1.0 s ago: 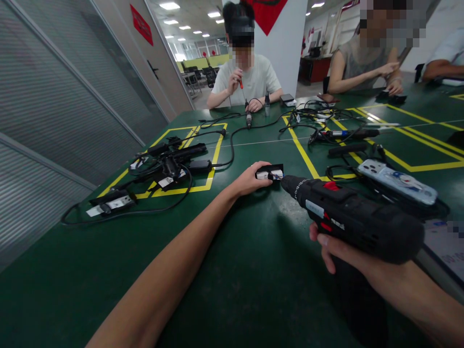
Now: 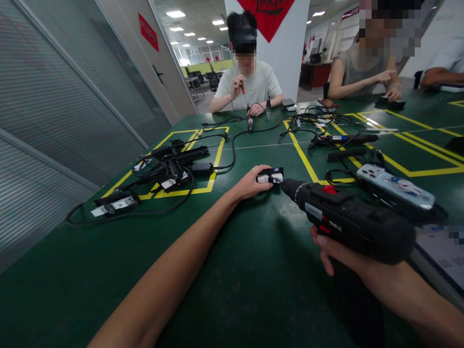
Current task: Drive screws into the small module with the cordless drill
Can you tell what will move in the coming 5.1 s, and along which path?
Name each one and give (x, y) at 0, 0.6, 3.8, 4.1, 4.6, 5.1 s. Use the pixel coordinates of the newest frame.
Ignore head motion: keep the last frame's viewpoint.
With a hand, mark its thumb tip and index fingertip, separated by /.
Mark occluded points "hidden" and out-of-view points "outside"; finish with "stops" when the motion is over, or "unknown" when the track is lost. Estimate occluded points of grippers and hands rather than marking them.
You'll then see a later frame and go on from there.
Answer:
right hand: (316, 233)/(328, 265) (316, 235)/(327, 262) (320, 236)/(338, 271) unknown

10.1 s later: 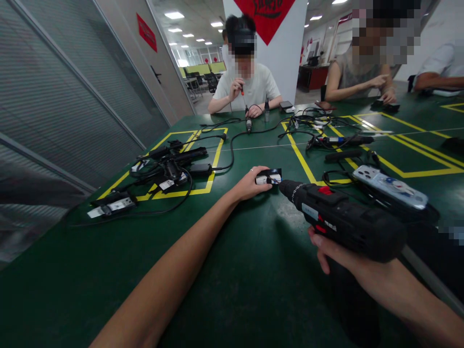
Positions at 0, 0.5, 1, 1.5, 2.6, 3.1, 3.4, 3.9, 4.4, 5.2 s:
right hand: (312, 234)/(327, 267) (314, 234)/(312, 242) (312, 234)/(324, 264) (313, 234)/(313, 250) (312, 234)/(310, 242) (312, 235)/(313, 249) (311, 235)/(310, 243) (312, 233)/(308, 239) (307, 237)/(325, 270) (313, 230)/(314, 247)

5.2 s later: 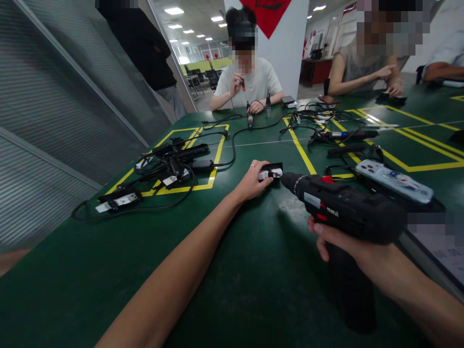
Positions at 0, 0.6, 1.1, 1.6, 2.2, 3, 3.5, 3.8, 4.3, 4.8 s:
right hand: (313, 222)/(314, 239) (315, 221)/(313, 236) (315, 221)/(324, 250) (315, 220)/(314, 235) (316, 221)/(318, 242) (316, 222)/(314, 235) (316, 222)/(317, 240) (316, 222)/(320, 244) (316, 223)/(314, 232) (314, 220)/(312, 227)

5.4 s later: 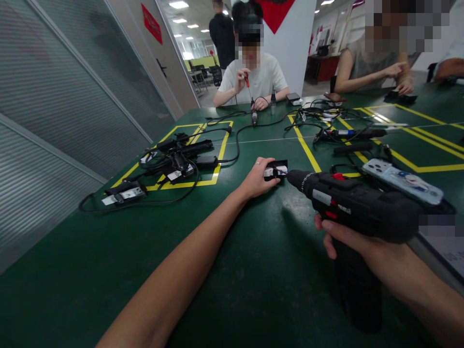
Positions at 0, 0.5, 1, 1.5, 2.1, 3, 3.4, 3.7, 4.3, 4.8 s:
black and red cordless drill: (355, 208) (355, 207) (357, 215) (351, 214) (353, 211) (352, 211) (334, 211) (335, 211) (338, 210) (345, 206)
left hand: (278, 180)/(278, 161) (275, 172)/(281, 169) stops
right hand: (323, 219)/(318, 223) (323, 219)/(317, 226) (324, 224)/(318, 231) (316, 229)/(310, 211) (317, 226)/(318, 218) (323, 223)/(319, 231) (306, 228)/(317, 252) unknown

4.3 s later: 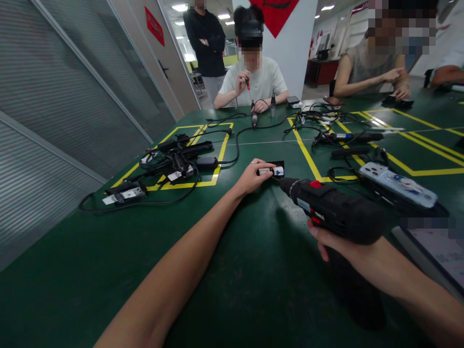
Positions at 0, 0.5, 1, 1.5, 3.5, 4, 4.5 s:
black and red cordless drill: (334, 212) (340, 208) (340, 208) (339, 208) (342, 208) (347, 209) (344, 211)
right hand: (309, 225)/(322, 249) (315, 221)/(331, 253) (314, 222)/(330, 253) (313, 223)/(331, 256) (314, 224)/(313, 225) (315, 226)/(316, 225) (314, 227)/(312, 222)

